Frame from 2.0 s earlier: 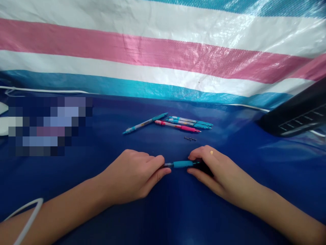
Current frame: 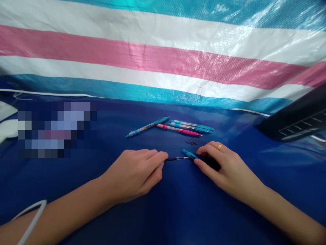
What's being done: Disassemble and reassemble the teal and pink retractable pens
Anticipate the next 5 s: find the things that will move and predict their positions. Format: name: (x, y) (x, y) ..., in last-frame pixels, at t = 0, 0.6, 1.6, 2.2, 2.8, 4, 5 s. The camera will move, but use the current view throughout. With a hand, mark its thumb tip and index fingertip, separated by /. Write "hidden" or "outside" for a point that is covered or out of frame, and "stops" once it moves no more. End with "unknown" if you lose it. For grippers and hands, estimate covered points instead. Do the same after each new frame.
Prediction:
teal pen barrel with ink refill: (171, 159) (171, 162) (172, 162) (174, 175) (174, 171) (175, 170) (169, 162)
teal pen grip and tip section: (190, 154) (191, 159) (191, 159) (191, 159) (191, 159) (191, 157) (198, 163)
small metal pen spring: (194, 144) (194, 143) (197, 148) (192, 169) (190, 171) (190, 170) (183, 162)
left hand: (162, 163)/(165, 163) (170, 164)/(163, 166) (168, 165)/(162, 166) (170, 177)/(164, 177) (169, 172)/(163, 174) (171, 172)/(166, 172) (164, 163)/(161, 163)
right hand: (199, 158)/(197, 157) (203, 152)/(194, 150) (204, 151)/(198, 151) (200, 170)/(196, 174) (201, 176)/(188, 171) (198, 166)/(195, 159) (204, 167)/(202, 167)

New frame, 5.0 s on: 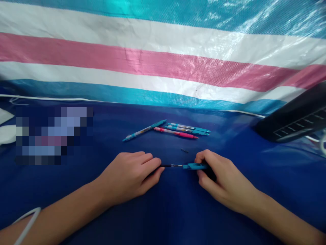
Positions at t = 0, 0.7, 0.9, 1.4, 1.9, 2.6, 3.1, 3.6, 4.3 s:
teal pen barrel with ink refill: (166, 165) (170, 170) (171, 172) (172, 175) (172, 177) (169, 173) hidden hidden hidden
teal pen grip and tip section: (195, 167) (183, 178) (182, 174) (182, 175) (184, 178) (181, 174) (180, 175) (181, 179) (181, 180)
left hand: (161, 167)/(158, 167) (165, 183)/(176, 176) (162, 178)/(177, 172) (160, 176)/(179, 174) (165, 178)/(175, 174) (165, 178)/(172, 170) (166, 180)/(172, 172) (164, 182)/(177, 175) (162, 182)/(183, 177)
right hand: (201, 170)/(198, 171) (190, 182)/(181, 176) (191, 181)/(185, 178) (193, 178)/(186, 177) (188, 184)/(181, 172) (189, 180)/(182, 171) (189, 181)/(184, 174) (190, 181)/(187, 186) (187, 185)/(189, 195)

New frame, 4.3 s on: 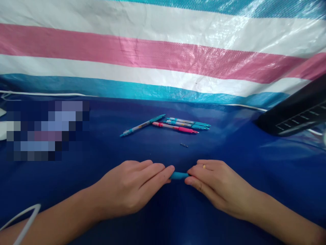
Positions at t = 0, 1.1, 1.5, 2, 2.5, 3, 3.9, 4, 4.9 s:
left hand: (160, 178)/(182, 173) (164, 176)/(174, 173) (166, 179)/(178, 174) (166, 178)/(175, 175) (168, 172)/(169, 162) (166, 174)/(168, 170) stops
right hand: (186, 180)/(188, 190) (187, 176)/(185, 181) (187, 177)/(189, 187) (187, 178)/(192, 189) (188, 175)/(195, 186) (187, 177)/(199, 189) (187, 179)/(185, 177) stops

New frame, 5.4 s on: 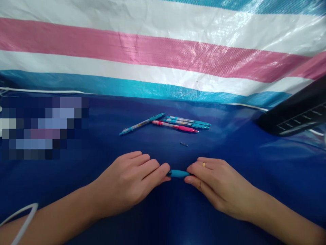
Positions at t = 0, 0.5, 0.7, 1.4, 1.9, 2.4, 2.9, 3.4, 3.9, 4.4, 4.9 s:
teal pen barrel with ink refill: (170, 174) (166, 160) (161, 156) (161, 161) (164, 158) (164, 156) (165, 154) (161, 146) (155, 141) (152, 144) (143, 144)
teal pen grip and tip section: (180, 174) (182, 164) (179, 161) (181, 166) (182, 161) (182, 159) (183, 157) (176, 141) (169, 136) (169, 140) (159, 136)
left hand: (166, 176)/(168, 172) (160, 160)/(167, 152) (153, 154)/(163, 151) (156, 157)/(161, 159) (155, 156)/(161, 155) (157, 156)/(162, 150) (158, 157)/(161, 150) (156, 153)/(158, 146) (147, 148)/(153, 139) (143, 147)/(141, 149) (141, 147)/(132, 151)
right hand: (186, 179)/(189, 187) (192, 174)/(191, 178) (188, 185)/(182, 182) (188, 182)/(185, 187) (188, 181)/(183, 183) (189, 181)/(183, 183) (192, 176)/(187, 178) (191, 173)/(186, 175) (191, 162)/(182, 151) (195, 157)/(187, 151) (195, 150)/(190, 140)

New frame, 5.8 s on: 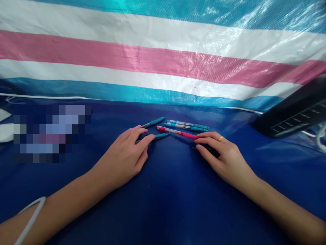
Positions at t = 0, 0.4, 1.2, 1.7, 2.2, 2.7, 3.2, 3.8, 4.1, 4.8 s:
pink retractable pen: (179, 133) (183, 130) (168, 161) (172, 172) (172, 175) (172, 173) (171, 170) (170, 172) (170, 172) (173, 173)
left hand: (145, 147)/(154, 137) (144, 145)/(152, 131) (157, 164)/(165, 156) (166, 177)/(167, 166) (165, 178)/(166, 171) (166, 177)/(165, 172) (168, 173)/(167, 165) (168, 174)/(164, 170) (168, 174)/(164, 170) (169, 178)/(169, 171)
right hand: (200, 147)/(194, 144) (210, 142)/(202, 139) (197, 172)/(193, 170) (186, 175)/(185, 179) (187, 179)/(189, 180) (185, 178)/(184, 179) (187, 174)/(186, 178) (187, 176)/(189, 182) stops

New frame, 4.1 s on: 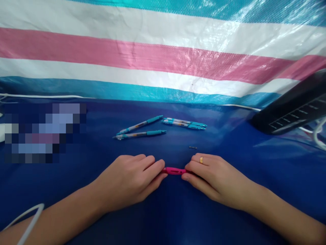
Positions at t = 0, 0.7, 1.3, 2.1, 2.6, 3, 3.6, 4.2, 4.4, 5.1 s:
right hand: (184, 175)/(188, 181) (182, 175)/(186, 181) (185, 170)/(184, 175) (185, 170)/(181, 173) stops

